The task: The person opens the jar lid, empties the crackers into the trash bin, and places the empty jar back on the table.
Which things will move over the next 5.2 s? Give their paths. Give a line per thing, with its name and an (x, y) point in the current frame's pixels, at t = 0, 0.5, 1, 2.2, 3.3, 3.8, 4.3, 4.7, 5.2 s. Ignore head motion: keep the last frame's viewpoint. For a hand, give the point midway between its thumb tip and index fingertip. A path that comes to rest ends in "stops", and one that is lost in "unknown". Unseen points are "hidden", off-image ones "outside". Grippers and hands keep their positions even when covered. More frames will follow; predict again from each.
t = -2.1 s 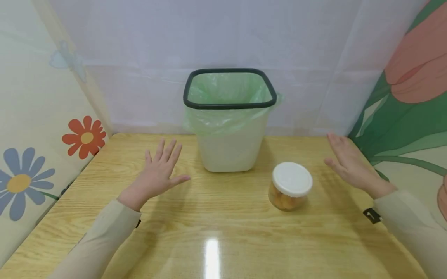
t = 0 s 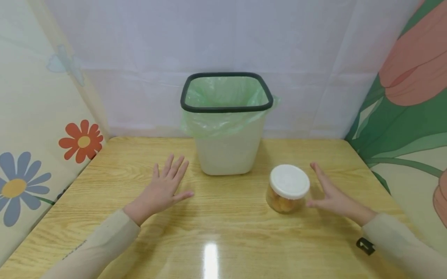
clear plastic jar of crackers: (286, 192) (286, 192) (286, 192) (287, 193) (281, 192) (275, 192) (273, 193) stops
white round jar lid: (289, 181) (289, 181) (289, 181) (290, 181) (283, 181) (278, 181) (275, 181) stops
left hand: (183, 177) (187, 181) (192, 183) (199, 186) (202, 188) (205, 188) (210, 187) (214, 188) (218, 187)
right hand: (301, 182) (299, 186) (296, 188) (286, 190) (278, 190) (274, 189) (270, 189) stops

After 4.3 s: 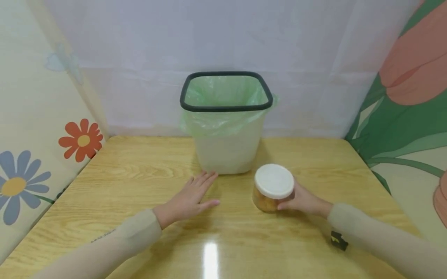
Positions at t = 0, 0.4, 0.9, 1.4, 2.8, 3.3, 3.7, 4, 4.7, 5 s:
clear plastic jar of crackers: (272, 192) (271, 192) (270, 191) (268, 192) (262, 193) (259, 194) stops
white round jar lid: (275, 181) (273, 180) (272, 180) (270, 180) (262, 181) (259, 182) stops
right hand: (270, 188) (269, 189) (268, 189) (265, 189) (258, 190) (255, 191) (253, 193) (252, 192) (257, 187) (254, 189)

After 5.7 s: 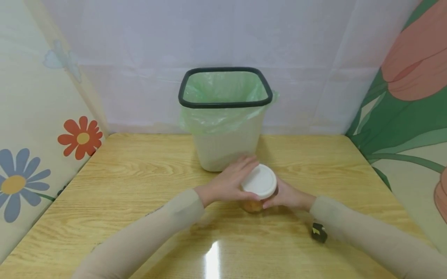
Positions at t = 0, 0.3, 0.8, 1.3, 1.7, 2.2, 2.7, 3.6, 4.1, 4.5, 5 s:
left hand: (251, 180) (255, 181) (259, 189) (261, 193) (262, 191) (263, 189) (264, 188) (265, 186) (265, 186) (265, 186) (262, 194)

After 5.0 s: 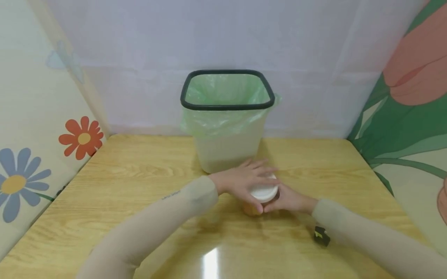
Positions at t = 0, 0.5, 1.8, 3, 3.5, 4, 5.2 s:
left hand: (263, 197) (265, 197) (267, 194) (269, 190) (270, 189) (270, 187) (270, 183)

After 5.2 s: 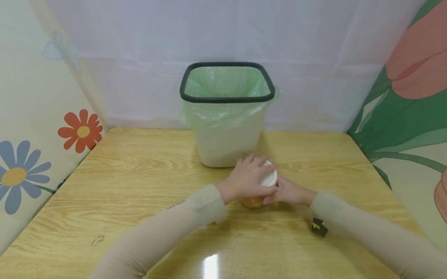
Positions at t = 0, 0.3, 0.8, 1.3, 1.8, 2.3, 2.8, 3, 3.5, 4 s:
white round jar lid: (258, 174) (257, 174) (253, 172) (246, 170) (239, 168) (231, 168) (227, 168) (225, 169) (220, 170) (213, 172)
left hand: (269, 177) (269, 176) (264, 175) (259, 173) (251, 172) (243, 171) (239, 171) unknown

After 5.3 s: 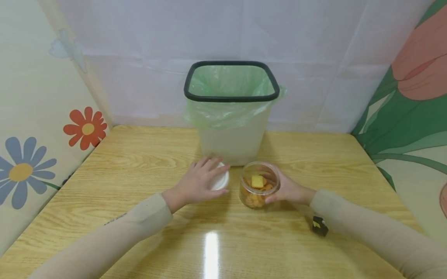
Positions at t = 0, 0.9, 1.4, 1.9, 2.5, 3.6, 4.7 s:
white round jar lid: (211, 176) (207, 179) (207, 181) (207, 183) (208, 186) (204, 188) (203, 190)
left hand: (221, 178) (218, 181) (216, 184) (215, 187) (215, 190) (211, 192) (209, 186)

